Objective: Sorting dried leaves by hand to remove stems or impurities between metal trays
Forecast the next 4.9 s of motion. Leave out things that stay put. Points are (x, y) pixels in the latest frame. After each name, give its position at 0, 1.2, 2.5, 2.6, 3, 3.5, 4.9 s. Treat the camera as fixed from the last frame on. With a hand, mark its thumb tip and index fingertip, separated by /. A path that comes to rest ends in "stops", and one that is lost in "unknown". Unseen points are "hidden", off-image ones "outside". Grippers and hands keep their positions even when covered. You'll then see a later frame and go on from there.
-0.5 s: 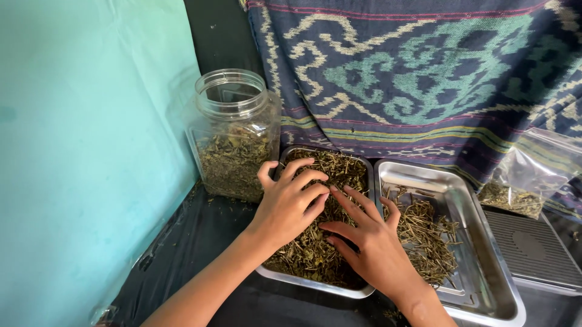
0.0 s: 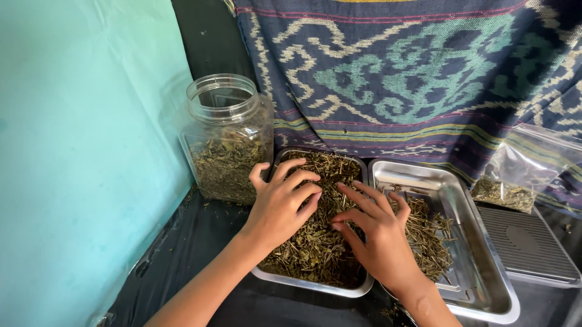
small dried leaf: hidden (343, 218) (222, 91) hidden hidden hidden hidden
left hand: (318, 194)/(318, 195) (340, 228)/(347, 203) (222, 96)/(226, 101) (236, 104)/(238, 109) (311, 190)/(309, 192) (307, 183)/(309, 182) (329, 222)/(328, 210)
right hand: (336, 226)/(336, 223) (345, 218)/(342, 208) (355, 208)/(345, 206) (352, 209)/(344, 206) (325, 249)/(332, 213) (312, 253)/(312, 223) (337, 222)/(334, 217)

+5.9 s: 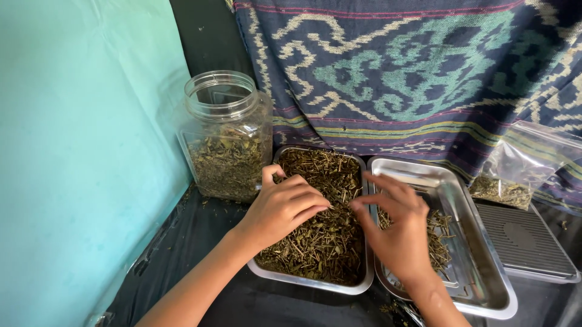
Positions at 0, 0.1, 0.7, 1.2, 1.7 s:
thin dried stem: (352, 203) (378, 189) hidden hidden hidden
thin dried stem: hidden hidden (336, 211) (356, 200) (416, 189)
left hand: (324, 207)/(327, 203) (320, 205)/(326, 202) (329, 210)/(328, 208) (322, 200)/(321, 200) (311, 189)/(311, 188)
right hand: (354, 203)/(355, 201) (381, 186)/(383, 189) (339, 218)/(338, 206) (362, 205)/(359, 200) (423, 196)/(421, 193)

